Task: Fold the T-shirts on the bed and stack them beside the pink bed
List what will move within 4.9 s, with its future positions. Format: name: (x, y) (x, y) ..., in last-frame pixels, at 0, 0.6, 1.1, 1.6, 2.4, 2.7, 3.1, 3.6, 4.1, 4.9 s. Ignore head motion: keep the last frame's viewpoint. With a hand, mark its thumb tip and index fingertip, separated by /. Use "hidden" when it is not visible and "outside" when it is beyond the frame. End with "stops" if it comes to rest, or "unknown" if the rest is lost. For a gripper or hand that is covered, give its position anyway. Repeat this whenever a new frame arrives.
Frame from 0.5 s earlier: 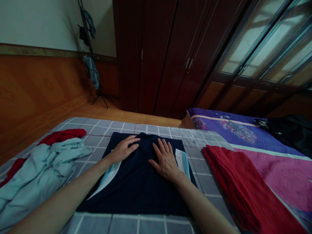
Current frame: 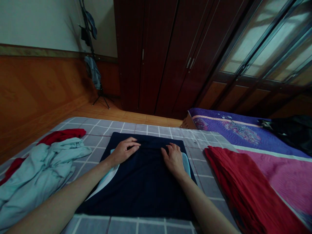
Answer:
left hand: (138, 146)/(141, 146) (139, 144)/(142, 140) (138, 150)/(141, 139) (142, 156)/(147, 146) (125, 148)/(127, 141) (113, 150)/(112, 145) (112, 149)/(115, 143) (120, 161)/(117, 143) (118, 148)/(115, 137) (130, 183)/(137, 159)
right hand: (163, 148)/(166, 145) (165, 147)/(165, 147) (168, 149)/(166, 142) (158, 152)/(159, 142) (153, 160)/(154, 147) (153, 160)/(154, 147) unknown

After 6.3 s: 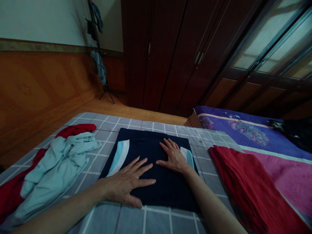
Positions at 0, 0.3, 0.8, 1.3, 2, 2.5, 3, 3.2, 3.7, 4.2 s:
navy T-shirt with blue and white trim: (152, 166) (152, 165) (153, 165) (151, 164) (152, 166) (154, 170) (154, 198) (154, 196) (154, 198) (130, 185)

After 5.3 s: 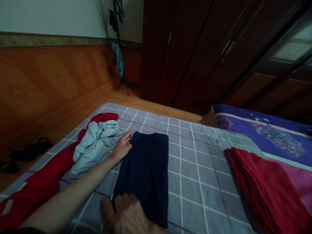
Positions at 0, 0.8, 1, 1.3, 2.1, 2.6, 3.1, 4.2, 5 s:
navy T-shirt with blue and white trim: (145, 174) (143, 177) (143, 178) (142, 176) (144, 181) (144, 183) (143, 183) (143, 179) (170, 185)
left hand: (132, 146)/(135, 130) (146, 163)/(148, 146) (146, 163)/(147, 145) (152, 195)/(159, 163) outside outside (148, 170)/(155, 168) (151, 138)/(150, 131) (164, 139)/(161, 137)
right hand: (109, 212)/(105, 203) (151, 153)/(159, 139) unknown

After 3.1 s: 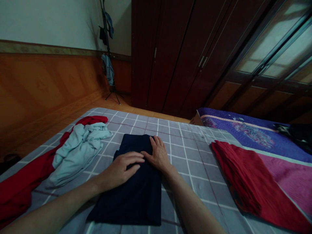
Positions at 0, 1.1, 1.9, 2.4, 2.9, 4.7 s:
navy T-shirt with blue and white trim: (134, 181) (133, 177) (160, 176) (159, 179) (227, 193) (256, 170)
left hand: (138, 165)/(145, 162) (142, 137)/(141, 131) (154, 136)/(151, 135) (159, 143)/(155, 144) (221, 141)/(212, 138) (262, 183)/(270, 216)
right hand: (143, 151)/(151, 137) (157, 197)/(159, 185) (195, 191)/(192, 194) (190, 189)/(190, 194) outside/(297, 221) (297, 210)/(296, 209)

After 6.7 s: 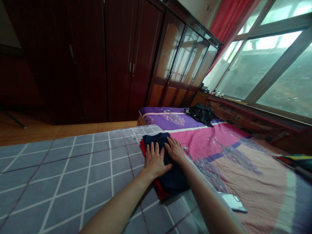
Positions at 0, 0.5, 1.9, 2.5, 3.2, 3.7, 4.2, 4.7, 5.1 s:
navy T-shirt with blue and white trim: (168, 166) (164, 163) (92, 167) stops
light grey T-shirt: hidden hidden hidden hidden hidden hidden outside (19, 222) (27, 215)
left hand: (172, 166)/(164, 147) (161, 154)/(157, 143) (158, 173)/(148, 151) unknown
right hand: (164, 144)/(166, 138) (158, 142)/(161, 135) (180, 159)/(179, 153) (149, 162)/(150, 146) (61, 226)/(63, 203) outside (78, 188)/(83, 187) (99, 166)/(105, 161) outside/(53, 203)

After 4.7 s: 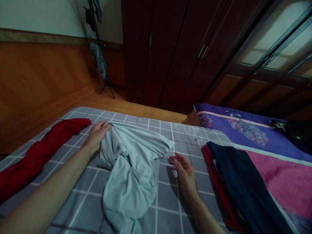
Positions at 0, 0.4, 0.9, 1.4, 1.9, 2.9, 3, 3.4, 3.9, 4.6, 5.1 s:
light grey T-shirt: (133, 168) (132, 163) (137, 160) (136, 151) (147, 148) (137, 155) (134, 157) (117, 174) (116, 173) (160, 186) hidden
left hand: (111, 126)/(112, 126) (115, 131)/(115, 128) (117, 130)/(117, 126) (125, 169)/(127, 168) (113, 126)/(112, 125) unknown
right hand: (174, 159)/(175, 154) (149, 192)/(149, 169) (183, 158)/(182, 159) (163, 171)/(159, 170) (192, 156)/(192, 158) (132, 230)/(131, 233) (144, 217)/(140, 216) (157, 156)/(152, 144) (131, 149)/(130, 148) unknown

